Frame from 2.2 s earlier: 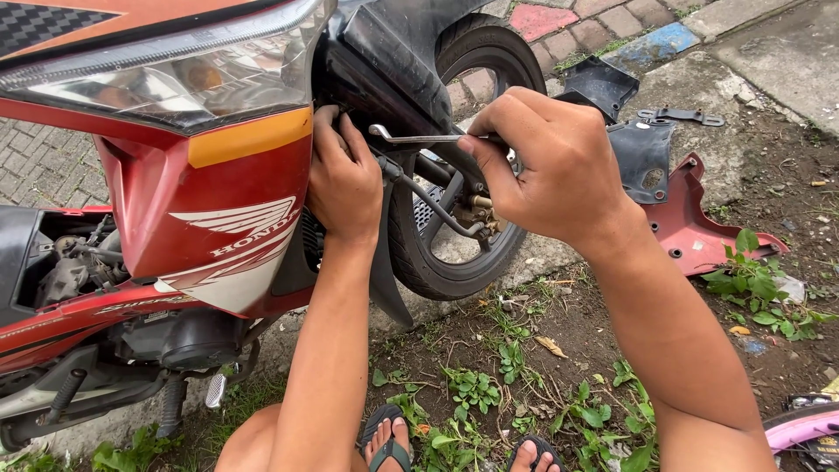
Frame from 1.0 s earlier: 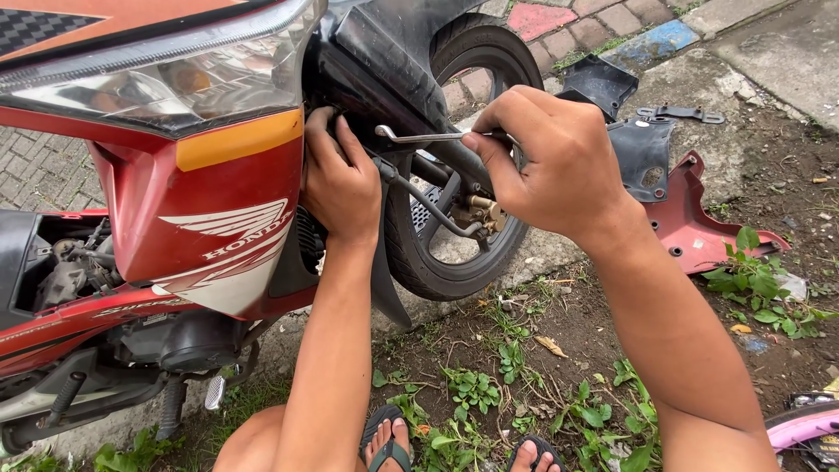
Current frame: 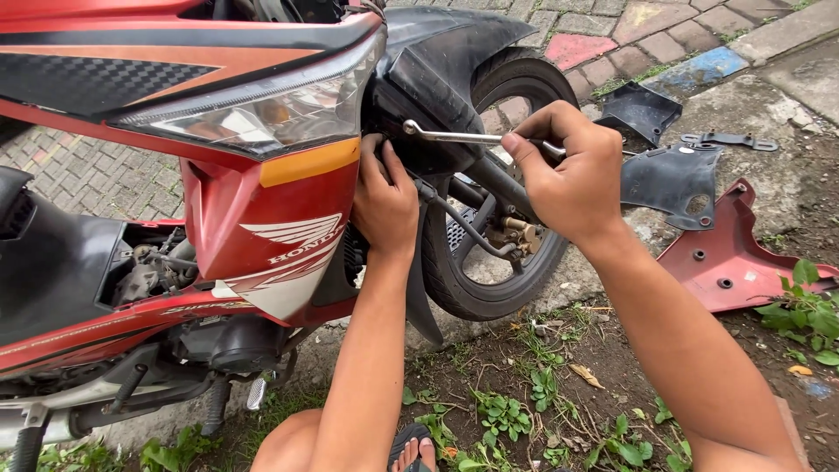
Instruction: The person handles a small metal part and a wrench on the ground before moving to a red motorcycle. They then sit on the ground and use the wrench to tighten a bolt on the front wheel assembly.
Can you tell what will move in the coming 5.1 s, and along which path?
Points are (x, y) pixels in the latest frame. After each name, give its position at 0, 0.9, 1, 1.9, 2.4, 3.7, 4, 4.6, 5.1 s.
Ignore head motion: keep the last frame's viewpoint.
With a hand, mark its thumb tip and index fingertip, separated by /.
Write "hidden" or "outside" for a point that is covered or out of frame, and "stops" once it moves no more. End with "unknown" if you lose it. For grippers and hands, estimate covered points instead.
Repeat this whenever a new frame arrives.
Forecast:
right hand: (513, 132)/(517, 137) (503, 139)/(502, 144) (502, 140)/(502, 144) (498, 143)/(499, 146) stops

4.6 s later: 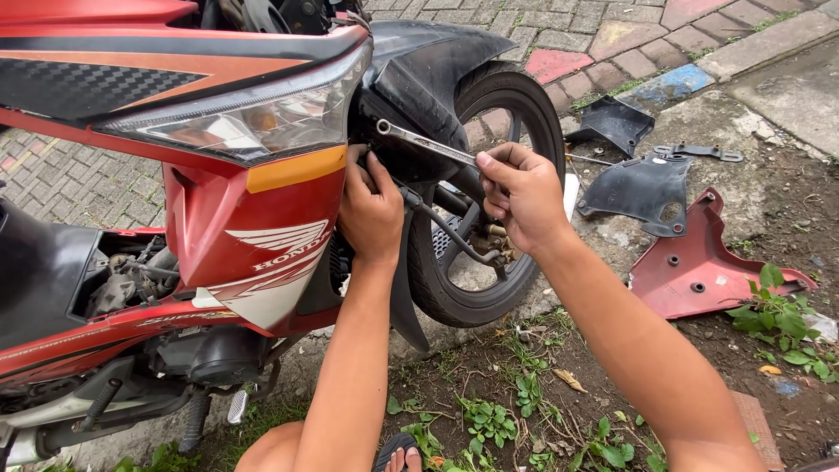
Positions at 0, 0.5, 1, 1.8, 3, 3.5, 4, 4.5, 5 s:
silver ring wrench: (450, 152) (449, 153) (448, 153) (450, 154) (448, 153) (445, 142) (422, 192) (416, 189) (406, 188)
left hand: (370, 155)/(367, 146) (369, 153)/(365, 145) (370, 154)/(365, 148) (367, 157)/(364, 149) (369, 155)/(367, 152) (368, 155)/(367, 154) (394, 199)/(365, 177) (397, 206)/(368, 181) (377, 188)/(362, 171)
right hand: (482, 152)/(483, 158) (480, 155)/(482, 159) (480, 155)/(481, 160) (481, 155)/(482, 160) (480, 156)/(481, 160) (478, 162)/(468, 155) (452, 202)/(442, 193) (441, 204)/(431, 191) (448, 210)/(435, 210)

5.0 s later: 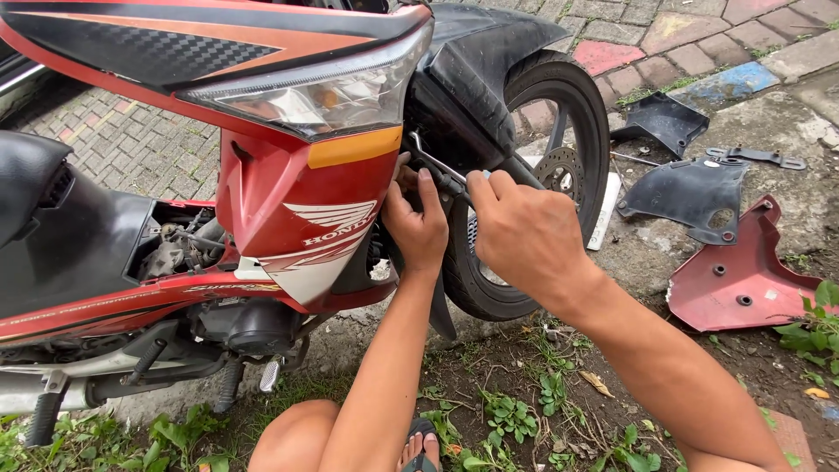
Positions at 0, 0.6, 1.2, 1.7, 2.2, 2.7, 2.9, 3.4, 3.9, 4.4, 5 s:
silver ring wrench: (455, 176) (455, 173) (512, 164) (522, 162) (519, 167) (520, 170) stops
left hand: (423, 174)/(409, 156) (417, 167)/(414, 159) (424, 151)/(420, 169) (420, 143)/(412, 139) (421, 142)/(415, 140) (422, 140)/(408, 132) stops
right hand: (497, 200)/(483, 199) (498, 198)/(488, 197) (556, 187)/(552, 193) (563, 180)/(557, 182) (555, 181)/(554, 187) (556, 182)/(550, 182) (556, 182)/(550, 179) (559, 184)/(552, 181) (554, 184)/(548, 181) stops

